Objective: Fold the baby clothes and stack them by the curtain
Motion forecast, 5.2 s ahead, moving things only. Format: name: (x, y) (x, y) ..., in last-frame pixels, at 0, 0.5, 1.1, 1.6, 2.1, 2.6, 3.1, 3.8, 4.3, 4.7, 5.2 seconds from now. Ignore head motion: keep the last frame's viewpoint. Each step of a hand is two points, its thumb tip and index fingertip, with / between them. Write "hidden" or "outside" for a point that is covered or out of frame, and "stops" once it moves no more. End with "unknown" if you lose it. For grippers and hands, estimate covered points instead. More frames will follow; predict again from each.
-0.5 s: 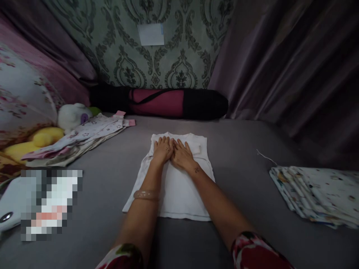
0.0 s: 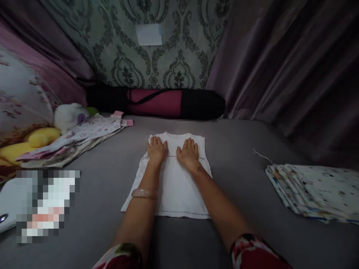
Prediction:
left hand: (165, 142)/(158, 138) (164, 141)/(157, 137) (174, 144)/(168, 138) (174, 144)/(168, 139) (172, 142)/(167, 137) (163, 138)/(158, 136) (139, 119)/(136, 115) (141, 122)/(138, 118) (151, 129)/(150, 126) (157, 130)/(155, 127) (169, 153)/(170, 150)
right hand: (179, 148)/(187, 140) (189, 142)/(196, 137) (176, 147)/(175, 140) (175, 148)/(175, 140) (184, 143)/(187, 136) (189, 142)/(194, 136) (182, 141)/(189, 135) (154, 143)/(155, 135) (170, 140)/(173, 132) (180, 141)/(184, 135) (190, 169)/(189, 157)

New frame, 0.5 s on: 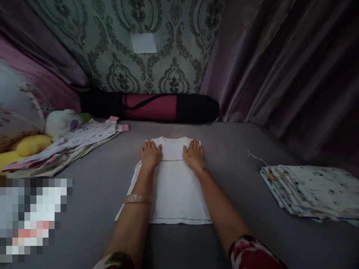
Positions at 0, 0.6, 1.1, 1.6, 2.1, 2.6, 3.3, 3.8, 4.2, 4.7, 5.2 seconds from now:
left hand: (160, 146)/(153, 142) (170, 149)/(165, 143) (170, 149)/(164, 144) (168, 147)/(163, 141) (159, 143)/(154, 141) (133, 125)/(131, 121) (136, 128)/(133, 124) (147, 134)/(145, 131) (152, 136)/(151, 132) (165, 158)/(166, 155) (173, 211)/(173, 189)
right hand: (185, 146)/(192, 141) (172, 152)/(171, 144) (171, 152)/(171, 145) (180, 147)/(183, 140) (185, 146)/(190, 140) (178, 146)/(185, 139) (149, 148)/(151, 140) (165, 144)/(169, 136) (176, 145)/(180, 139) (186, 174)/(185, 162) (186, 221)/(177, 200)

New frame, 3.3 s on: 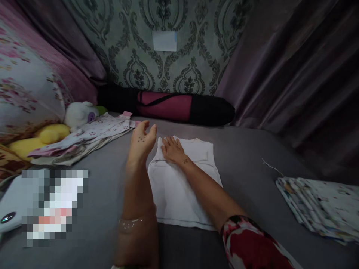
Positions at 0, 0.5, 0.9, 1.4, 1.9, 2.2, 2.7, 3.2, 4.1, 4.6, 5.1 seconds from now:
white long-sleeved baby shirt: (182, 179) (182, 179) (182, 179) (182, 179) (182, 179) (182, 179) (182, 179) (185, 179) (185, 155) stops
left hand: (155, 125)/(151, 121) (163, 133)/(160, 129) (168, 135)/(166, 131) (178, 158)/(178, 155) (186, 214)/(185, 191) (168, 224)/(173, 200) (138, 221)/(147, 208) (139, 210)/(146, 199) (156, 144)/(159, 145) (160, 138)/(160, 137) (161, 140)/(160, 141)
right hand: (163, 146)/(163, 139) (179, 144)/(182, 136) (189, 146)/(192, 140) (199, 176)/(198, 164) (201, 225)/(191, 203) (216, 251)/(200, 227) (236, 241)/(223, 232) (235, 226)/(226, 225) (218, 150)/(216, 149) (215, 145)/(214, 143) (213, 146)/(213, 148)

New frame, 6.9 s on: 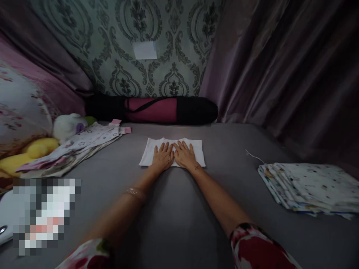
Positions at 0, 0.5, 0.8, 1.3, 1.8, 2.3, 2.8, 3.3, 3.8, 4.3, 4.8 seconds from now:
left hand: (173, 153)/(173, 145) (170, 150)/(166, 143) (170, 150)/(166, 143) (164, 147)/(159, 142) (155, 147)/(154, 142) (148, 144)/(151, 140) (146, 143)/(149, 140) (144, 142)/(149, 140) (141, 141)/(147, 139) (138, 141)/(144, 139) (148, 143)/(152, 141)
right hand: (176, 152)/(174, 144) (178, 150)/(179, 142) (178, 150)/(179, 143) (184, 148)/(188, 142) (191, 147)/(195, 141) (182, 149)/(185, 142) (167, 150)/(170, 142) (158, 149)/(163, 141) (149, 148)/(153, 141) (143, 150)/(146, 141) (157, 151)/(159, 143)

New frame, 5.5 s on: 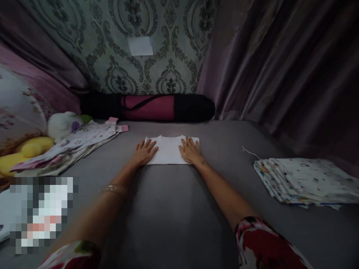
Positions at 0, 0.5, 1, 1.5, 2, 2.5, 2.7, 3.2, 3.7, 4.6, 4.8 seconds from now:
white long-sleeved baby shirt: (171, 150) (171, 150) (171, 150) (171, 150) (171, 147) (173, 144) (175, 170) (175, 180) stops
left hand: (157, 148)/(155, 142) (165, 144)/(164, 139) (156, 140)/(158, 137) (153, 142)/(155, 139) (152, 138)/(151, 136) (146, 138)/(147, 136) (145, 171)/(151, 167) (139, 190)/(151, 183) (146, 180)/(155, 175) (168, 166)/(165, 158) (174, 169)/(172, 158)
right hand: (180, 146)/(183, 140) (182, 144)/(184, 138) (184, 144)/(186, 136) (188, 140)/(186, 137) (192, 139)/(191, 138) (204, 144)/(200, 141) (209, 170)/(201, 169) (210, 183)/(201, 181) (204, 181)/(194, 178) (182, 166)/(183, 156) (185, 165)/(187, 154)

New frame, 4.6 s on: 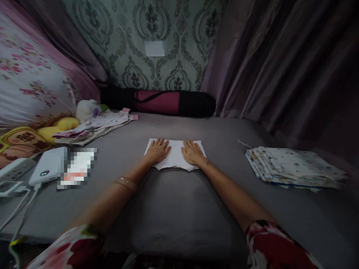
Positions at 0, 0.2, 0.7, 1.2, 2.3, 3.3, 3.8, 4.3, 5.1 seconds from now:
white long-sleeved baby shirt: (175, 154) (175, 154) (175, 154) (175, 154) (175, 154) (175, 154) (175, 154) (176, 154) (185, 152)
left hand: (170, 148)/(169, 142) (176, 149)/(175, 142) (169, 146)/(167, 140) (168, 146)/(164, 139) (167, 156)/(166, 148) (165, 153)/(164, 146) (158, 151)/(155, 144) (152, 149)/(146, 141) unknown
right hand: (183, 148)/(184, 142) (185, 147)/(187, 140) (189, 147)/(192, 141) (187, 147)/(190, 140) (170, 156)/(171, 148) (171, 154)/(172, 146) (189, 152)/(188, 144) (201, 150)/(199, 143) (210, 154)/(210, 154)

